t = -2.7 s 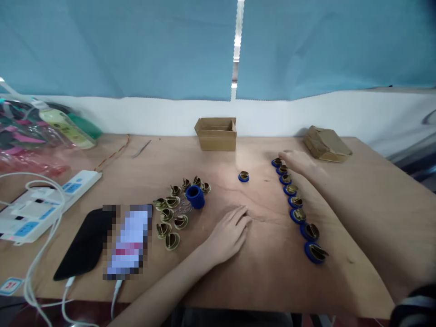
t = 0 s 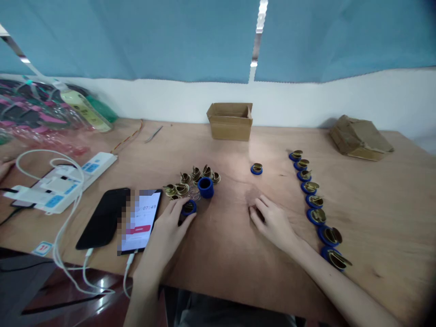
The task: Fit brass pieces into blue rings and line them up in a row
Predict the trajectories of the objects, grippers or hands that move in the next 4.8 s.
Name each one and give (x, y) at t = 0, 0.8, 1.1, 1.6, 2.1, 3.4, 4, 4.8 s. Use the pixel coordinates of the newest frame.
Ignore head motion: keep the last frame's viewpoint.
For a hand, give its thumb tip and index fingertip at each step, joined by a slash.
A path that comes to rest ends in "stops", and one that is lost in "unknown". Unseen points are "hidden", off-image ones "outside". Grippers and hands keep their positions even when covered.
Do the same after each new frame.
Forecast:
brass piece: (187, 208) (248, 220) (245, 223) (250, 219) (250, 213) (245, 214) (245, 217) (243, 220)
blue ring: hidden (247, 223) (245, 225) (245, 221) (248, 213) (245, 209) (245, 214) (243, 214)
blue ring: (189, 207) (250, 218) (234, 205) (231, 209) (234, 210) hidden hidden hidden
left hand: (192, 210)/(191, 199) (252, 227)/(255, 213) (238, 210)/(239, 195) (233, 211)/(238, 201) (238, 212)/(244, 203) (239, 209)/(244, 203) (242, 211)/(245, 210) (239, 212)/(242, 211)
right hand: (253, 208)/(252, 212) (259, 202)/(257, 205) (249, 215)/(252, 220) (247, 218)/(249, 223) (254, 212)/(252, 215) (252, 214)/(242, 206) (252, 217)/(241, 212) (249, 220)/(238, 212)

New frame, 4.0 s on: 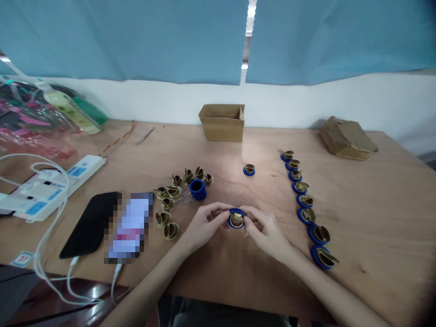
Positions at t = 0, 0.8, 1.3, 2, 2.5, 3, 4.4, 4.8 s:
brass piece: (236, 219) (234, 222) (236, 222) (236, 219) (236, 211) (237, 211) (235, 209) (226, 207)
blue ring: (236, 215) (234, 216) (236, 214) (236, 218) (236, 211) (237, 212) (233, 212) (226, 209)
left hand: (233, 213)/(236, 211) (231, 214)/(233, 212) (230, 213)/(236, 212) (234, 212)/(232, 219) (235, 209)/(236, 211) (236, 218)/(230, 208) (237, 221)/(237, 200) (234, 215)/(228, 201)
right hand: (243, 219)/(232, 214) (240, 222)/(230, 214) (241, 220)/(231, 214) (242, 211)/(236, 217) (241, 211)/(233, 208) (241, 213)/(234, 210) (243, 221)/(235, 214) (246, 216)/(241, 205)

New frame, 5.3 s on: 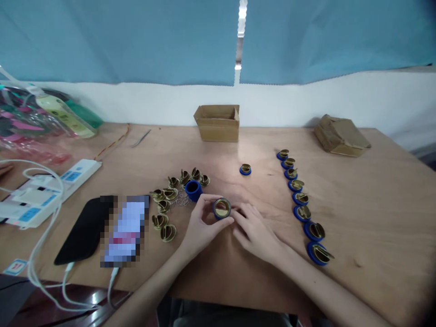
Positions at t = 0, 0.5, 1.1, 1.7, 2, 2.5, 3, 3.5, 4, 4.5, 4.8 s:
brass piece: (222, 208) (220, 212) (223, 210) (226, 209) (230, 212) (239, 212) (271, 211) (358, 255) (344, 253) stops
blue ring: (222, 209) (224, 211) (223, 211) (226, 211) (233, 213) (235, 213) (267, 216) (353, 257) (341, 255) stops
blue ring: hidden (232, 215) (242, 207) (238, 214) (241, 216) (241, 216) (242, 216) (240, 219) (240, 221) (240, 226) (190, 207)
left hand: (232, 218)/(220, 201) (232, 215)/(228, 203) (232, 217)/(221, 203) (233, 221)/(229, 201) (235, 225)/(233, 204) (236, 221)/(237, 205) (239, 226)/(241, 214) (239, 228)/(246, 215) (238, 226)/(244, 219) (242, 237)/(245, 224) (192, 216)/(193, 204)
right hand: (235, 226)/(225, 216) (232, 224)/(233, 219) (243, 213)/(241, 209) (236, 222)/(233, 205) (236, 223)/(233, 205) (240, 218)/(233, 202) (275, 217)/(266, 203) (357, 255)/(351, 247) (345, 259)/(340, 247) (361, 267)/(345, 246) (258, 252)/(250, 251)

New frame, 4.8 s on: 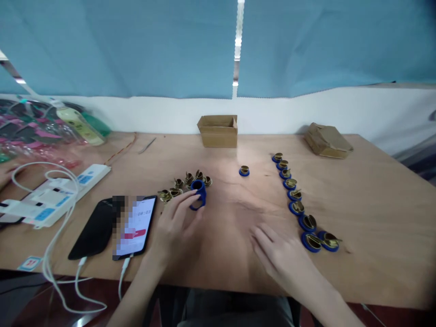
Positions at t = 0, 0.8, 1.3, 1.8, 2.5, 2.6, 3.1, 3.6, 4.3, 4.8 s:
blue ring: (196, 200) (176, 228) (225, 242) (223, 241) (222, 235) (221, 235) (220, 236) (222, 237) (221, 232) (222, 232)
brass piece: (175, 227) (175, 227) (225, 243) (224, 240) (221, 240) (220, 241) (220, 241) (223, 242) (221, 232) (222, 232)
left hand: (198, 209)/(200, 197) (179, 230)/(177, 222) (226, 251)/(227, 237) (223, 251)/(219, 227) (216, 236)/(221, 233) (216, 236)/(220, 234) (215, 235)/(219, 234) (218, 236)/(221, 238) (220, 241)/(219, 226) (219, 238)/(220, 224)
right hand: (257, 238)/(250, 240) (233, 231)/(235, 237) (236, 223)/(235, 230) (227, 239)/(223, 240) (233, 242)/(222, 246) (230, 242)/(223, 242) (228, 237)/(222, 242) (229, 234)/(224, 243) (227, 237)/(219, 230) (226, 227)/(221, 228)

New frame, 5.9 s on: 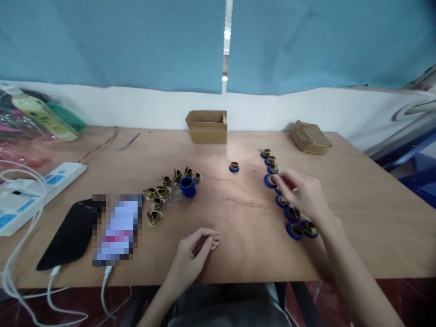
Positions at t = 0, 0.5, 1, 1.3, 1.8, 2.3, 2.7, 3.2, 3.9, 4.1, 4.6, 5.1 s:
blue ring: (270, 181) (305, 207) (304, 214) stops
brass piece: (274, 179) (308, 205) (305, 211) stops
brass piece: (155, 217) (155, 217) (155, 217) (155, 217) (155, 216) (196, 217) stops
blue ring: hidden hidden hidden hidden hidden hidden (190, 182) (195, 204) stops
left hand: (213, 237)/(217, 238) (211, 237)/(217, 240) (211, 236)/(217, 241) (208, 237)/(214, 240) (159, 217)/(156, 209) (197, 213)/(189, 193) (191, 188)/(189, 177) (202, 222)/(199, 205) (192, 218)/(195, 212) (193, 217)/(195, 212) (189, 214)/(193, 212) (197, 218)/(198, 212)
right hand: (276, 178)/(277, 182) (310, 202)/(315, 210) (308, 205)/(315, 216) (307, 203)/(313, 210) (229, 233)/(231, 239) (218, 234)/(221, 240) stops

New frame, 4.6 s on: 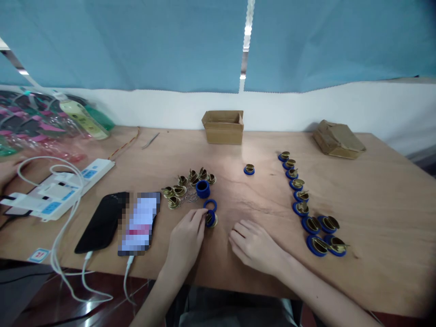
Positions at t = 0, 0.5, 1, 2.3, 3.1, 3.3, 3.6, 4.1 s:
brass piece: (211, 220) (211, 220) (210, 219) (229, 236) (230, 241) (229, 234) (230, 230) (229, 229)
blue ring: (211, 218) (213, 219) (213, 218) (229, 231) (229, 236) (228, 231) stops
left hand: (203, 216)/(207, 214) (211, 221)/(212, 214) (212, 221)/(210, 215) (226, 234)/(230, 231) (225, 235)/(228, 237) (224, 232)/(228, 229) (226, 234)/(228, 225) (227, 236)/(227, 221)
right hand: (232, 239)/(234, 244) (232, 240)/(234, 244) (231, 240)/(234, 245) (239, 240)/(231, 239) (235, 238)/(229, 239) (234, 231)/(228, 231) (234, 234)/(229, 228) (233, 234)/(227, 227)

